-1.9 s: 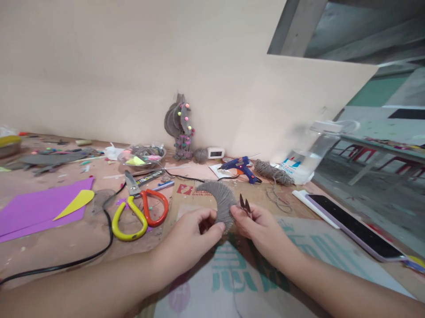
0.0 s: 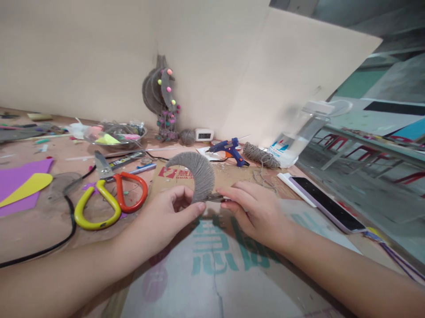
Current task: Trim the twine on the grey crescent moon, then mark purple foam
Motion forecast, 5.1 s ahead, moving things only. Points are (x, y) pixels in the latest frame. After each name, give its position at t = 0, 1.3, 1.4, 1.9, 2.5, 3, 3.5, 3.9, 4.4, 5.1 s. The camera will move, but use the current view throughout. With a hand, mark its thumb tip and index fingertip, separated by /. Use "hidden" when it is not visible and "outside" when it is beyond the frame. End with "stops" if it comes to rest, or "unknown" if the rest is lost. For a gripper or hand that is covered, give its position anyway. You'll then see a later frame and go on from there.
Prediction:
grey twine-wrapped crescent moon: (203, 173) (220, 179) (224, 177) (223, 177) (221, 179) (217, 187) (218, 187) (219, 182) (210, 174) (207, 180)
small dark thread snips: (219, 199) (243, 187) (245, 183) (245, 185) (245, 191) (236, 188) (234, 187) (234, 181) (222, 205) (219, 203)
left hand: (206, 204)/(196, 211) (214, 216)/(212, 215) (213, 215)/(212, 215) (212, 215)/(211, 221) (211, 216)/(211, 221) (209, 221)/(211, 220) (213, 224)/(208, 227) (210, 213)/(202, 218) (205, 208)/(199, 213) (204, 209)/(199, 213)
right hand: (225, 201)/(218, 194) (226, 186)/(241, 204) (230, 182)/(243, 200) (229, 184)/(242, 202) (228, 188)/(242, 206) (224, 190)/(234, 204) (223, 187)/(234, 204) (233, 182)/(229, 189) (224, 207)/(218, 202) (222, 207)/(220, 204)

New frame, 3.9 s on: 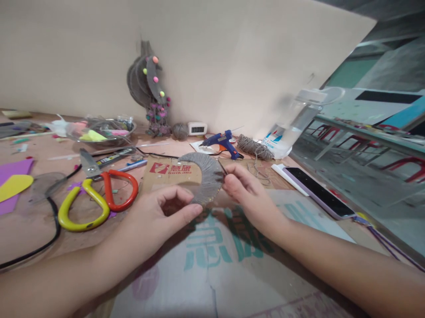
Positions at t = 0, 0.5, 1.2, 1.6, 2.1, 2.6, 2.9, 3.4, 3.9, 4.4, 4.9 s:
grey twine-wrapped crescent moon: (211, 175) (201, 167) (198, 173) (199, 173) (200, 171) (204, 169) (208, 169) (209, 171) (209, 167) (205, 166) (203, 168)
small dark thread snips: (226, 173) (214, 198) (212, 196) (214, 196) (213, 199) (218, 193) (226, 187) (229, 189) (227, 189) (220, 192) (215, 194)
left hand: (202, 207)/(194, 213) (197, 203)/(191, 207) (196, 203)/(191, 207) (198, 204)/(192, 209) (199, 205)/(193, 211) (198, 205)/(193, 211) (200, 208)/(193, 212) (198, 203)/(201, 211) (197, 205)/(198, 209) (194, 202)/(195, 205) (193, 204)/(194, 207)
right hand: (224, 175)/(222, 181) (217, 200)/(211, 195) (214, 200)/(213, 198) (217, 200)/(213, 196) (215, 204)/(210, 195) (218, 198)/(213, 190) (211, 188)/(217, 195) (211, 191)/(225, 204) (213, 193)/(223, 199) (219, 196)/(215, 192) (217, 198)/(214, 193)

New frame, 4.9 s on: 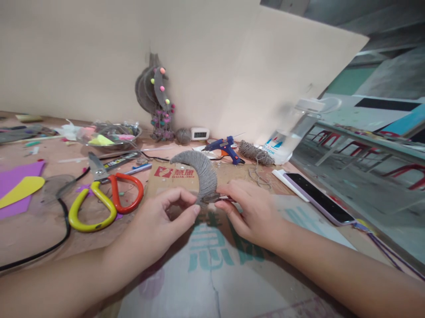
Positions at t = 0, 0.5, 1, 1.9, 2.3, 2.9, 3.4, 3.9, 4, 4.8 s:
grey twine-wrapped crescent moon: (207, 173) (207, 176) (206, 175) (204, 175) (206, 175) (208, 173) (215, 177) (216, 176) (216, 177) (212, 178)
small dark thread snips: (218, 198) (217, 201) (216, 201) (215, 201) (216, 201) (219, 197) (233, 186) (233, 185) (233, 185) (231, 190)
left hand: (197, 207)/(197, 211) (198, 210)/(197, 215) (199, 210)/(199, 214) (197, 210)/(196, 213) (198, 208)/(198, 212) (200, 204)/(201, 207) (202, 204)/(211, 208) (205, 213)/(206, 214) (206, 213)/(206, 212) (202, 209)/(200, 221)
right hand: (219, 202)/(217, 198) (220, 203)/(216, 200) (219, 207)/(217, 199) (217, 205)/(214, 198) (218, 203)/(215, 199) (220, 203)/(216, 196) (217, 189)/(221, 198) (217, 188)/(215, 194) (217, 187)/(217, 194) (216, 192)/(215, 200)

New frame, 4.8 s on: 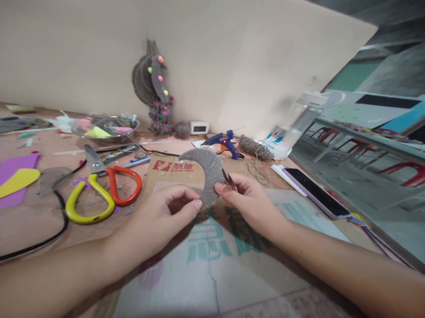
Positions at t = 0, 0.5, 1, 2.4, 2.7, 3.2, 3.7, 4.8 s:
grey twine-wrapped crescent moon: (212, 171) (212, 166) (203, 167) (202, 168) (202, 169) (203, 170) (204, 170) (210, 174)
small dark thread snips: (230, 183) (228, 175) (215, 193) (215, 193) (214, 193) (216, 193) (215, 194) (231, 184)
left hand: (201, 201)/(199, 214) (202, 200)/(198, 205) (199, 197)/(195, 201) (197, 200)/(196, 203) (196, 202)/(196, 205) (197, 200)/(196, 202) (198, 202)/(197, 205) (202, 198)/(198, 215)
right hand: (215, 185)/(215, 193) (222, 181)/(224, 182) (219, 197)/(214, 188) (218, 198)/(213, 191) (218, 197)/(213, 193) (219, 198)/(214, 190) (219, 199)/(213, 194) (215, 185)/(220, 195)

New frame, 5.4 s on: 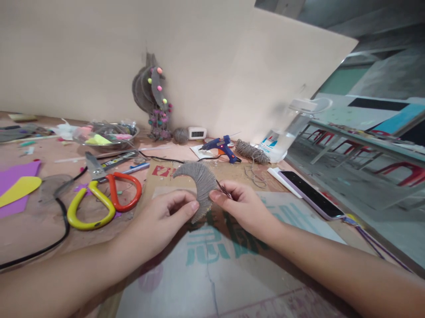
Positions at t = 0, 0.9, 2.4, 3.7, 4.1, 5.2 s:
grey twine-wrapped crescent moon: (205, 182) (203, 183) (209, 176) (203, 172) (202, 171) (201, 175)
small dark thread snips: (224, 191) (223, 197) (231, 185) (212, 203) (214, 198) (213, 199)
left hand: (199, 201)/(192, 218) (199, 200)/(192, 217) (202, 210)/(199, 218) (197, 204)/(194, 211) stops
right hand: (209, 192)/(216, 203) (206, 197)/(217, 208) (214, 185)/(227, 201) (217, 205)/(212, 195) (218, 200)/(214, 196) (218, 200)/(212, 197)

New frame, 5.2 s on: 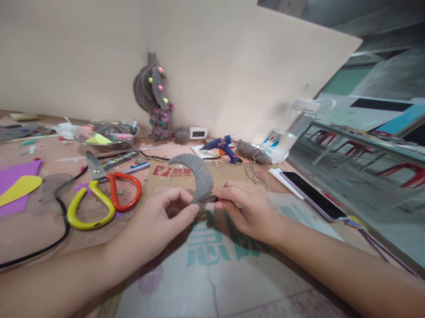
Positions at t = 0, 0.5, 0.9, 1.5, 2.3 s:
small dark thread snips: (214, 200) (214, 201) (214, 200) (224, 183) (226, 197)
right hand: (219, 201)/(213, 197) (217, 206)/(214, 198) (218, 205)/(214, 199) (214, 188)/(219, 188) (211, 198)/(223, 208)

